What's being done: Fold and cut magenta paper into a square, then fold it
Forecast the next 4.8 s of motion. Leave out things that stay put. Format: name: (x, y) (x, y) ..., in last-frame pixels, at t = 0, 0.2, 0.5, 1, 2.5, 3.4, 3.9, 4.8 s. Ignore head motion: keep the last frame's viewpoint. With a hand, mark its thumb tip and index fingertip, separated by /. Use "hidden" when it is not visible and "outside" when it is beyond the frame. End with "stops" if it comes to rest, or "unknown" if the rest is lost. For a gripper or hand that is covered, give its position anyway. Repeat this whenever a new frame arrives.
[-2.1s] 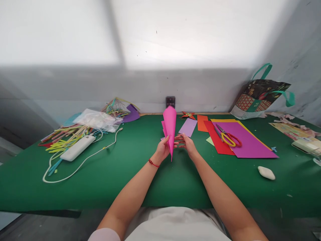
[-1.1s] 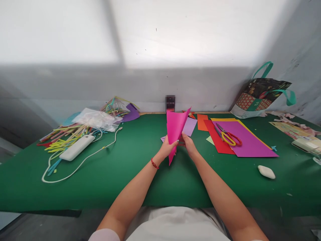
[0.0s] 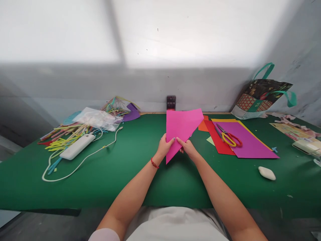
magenta paper sheet: (180, 129) (178, 126) (178, 129) (179, 127) (178, 129) (175, 133) (179, 130) (177, 131)
left hand: (175, 137)/(173, 134) (170, 133)/(172, 135) (171, 133)/(172, 137) (167, 130)/(166, 139) (168, 131)/(168, 134) (165, 130)/(166, 134) (168, 130)/(169, 133) (167, 131)/(169, 133)
right hand: (175, 138)/(179, 146) (175, 138)/(179, 148) (176, 137)/(178, 145) (178, 136)/(181, 147) (180, 135)/(188, 147) (184, 132)/(188, 141) (183, 132)/(186, 144) (183, 133)/(190, 145)

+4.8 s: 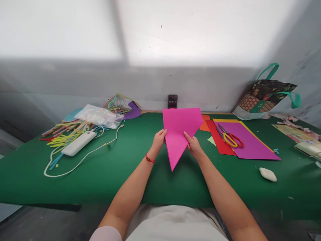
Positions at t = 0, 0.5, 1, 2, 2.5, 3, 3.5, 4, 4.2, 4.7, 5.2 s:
left hand: (168, 130)/(170, 132) (166, 128)/(166, 134) (167, 128)/(167, 134) (172, 132)/(169, 132) (166, 128)/(164, 136) (166, 128)/(164, 136) (168, 129)/(166, 135) (167, 129)/(165, 135) stops
right hand: (184, 132)/(190, 144) (182, 133)/(185, 140) (184, 132)/(188, 138) (183, 133)/(185, 136) (182, 133)/(186, 139) (182, 133)/(186, 138) (195, 129)/(195, 130) (192, 131)/(194, 136) (184, 135)/(186, 136) (189, 132)/(189, 137) (187, 133)/(187, 136)

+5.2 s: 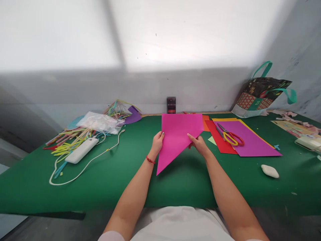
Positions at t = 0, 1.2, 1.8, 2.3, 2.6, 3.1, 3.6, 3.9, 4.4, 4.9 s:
magenta paper sheet: (177, 136) (178, 135) (177, 133) (177, 134) (178, 134) (180, 135) (179, 135) (176, 134) (174, 132) (174, 129)
right hand: (187, 135)/(187, 137) (193, 132)/(193, 138) (196, 131)/(197, 134) (199, 129)/(196, 133) (199, 128)/(197, 133) (193, 131)/(194, 141) (198, 128)/(197, 136) (189, 133)/(189, 143) (179, 139)/(178, 153) (177, 140)/(178, 152)

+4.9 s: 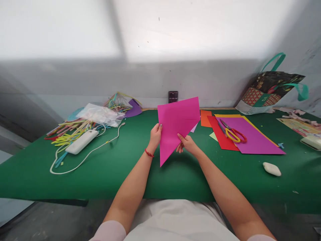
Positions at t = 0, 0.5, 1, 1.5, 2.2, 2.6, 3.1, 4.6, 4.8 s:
magenta paper sheet: (175, 123) (177, 122) (203, 114) (206, 112) (186, 118) (186, 119) (183, 121) (203, 112) (204, 118)
left hand: (163, 123)/(163, 130) (163, 122)/(165, 128) (171, 126)/(176, 134) (178, 134)/(179, 138) (175, 130)/(180, 134) (179, 134)/(182, 137) (179, 135)/(180, 135) (176, 139)/(179, 130) (175, 140)/(179, 131)
right hand: (178, 134)/(178, 147) (179, 133)/(180, 146) (195, 123)/(190, 135) (196, 123)/(191, 136) (186, 129)/(188, 142) (186, 129)/(188, 143) (184, 130)/(187, 144) (183, 130)/(180, 126) (181, 131)/(179, 131)

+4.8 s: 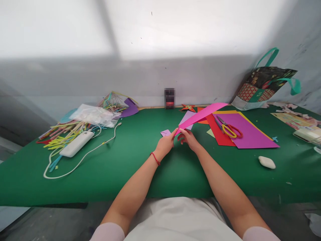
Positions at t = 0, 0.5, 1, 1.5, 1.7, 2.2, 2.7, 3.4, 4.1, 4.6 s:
magenta paper sheet: (201, 115) (199, 111) (198, 105) (200, 102) (199, 106) (206, 103) (189, 113) (182, 122) (178, 127) (178, 129)
left hand: (172, 139)/(176, 129) (176, 130)/(179, 130) (180, 133)/(180, 135) (183, 137)/(184, 137) (183, 137)/(185, 136) (183, 137)/(186, 145) (183, 136)/(184, 143) (177, 131)/(176, 136) (168, 125)/(167, 132) (167, 124)/(164, 130)
right hand: (179, 129)/(177, 129) (183, 125)/(184, 132) (184, 126)/(186, 131) (182, 126)/(188, 138) (184, 124)/(189, 133) (187, 124)/(189, 129) (187, 123)/(188, 131) (186, 124)/(184, 129) (183, 127)/(181, 131) (183, 128)/(181, 133)

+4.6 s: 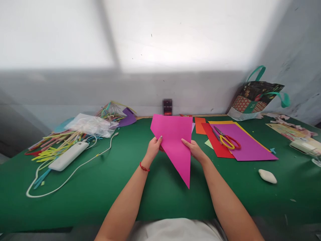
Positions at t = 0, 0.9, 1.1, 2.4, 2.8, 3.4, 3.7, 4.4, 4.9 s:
magenta paper sheet: (176, 140) (172, 132) (171, 133) (177, 141) (180, 124) (159, 130) (158, 129) (162, 132) (164, 133)
left hand: (165, 135)/(163, 141) (158, 134)/(163, 133) (166, 138)/(169, 139) (166, 138)/(164, 146) (157, 134)/(161, 135) (162, 136)/(165, 139) (162, 136)/(165, 141) (172, 146)/(173, 149) (172, 147)/(171, 146)
right hand: (181, 139)/(179, 144) (172, 153)/(164, 157) (175, 145)/(171, 147) (194, 130)/(194, 140) (197, 129)/(196, 137) (175, 139)/(173, 145) (179, 136)/(180, 141) (220, 135)/(219, 133) (221, 138)/(224, 137)

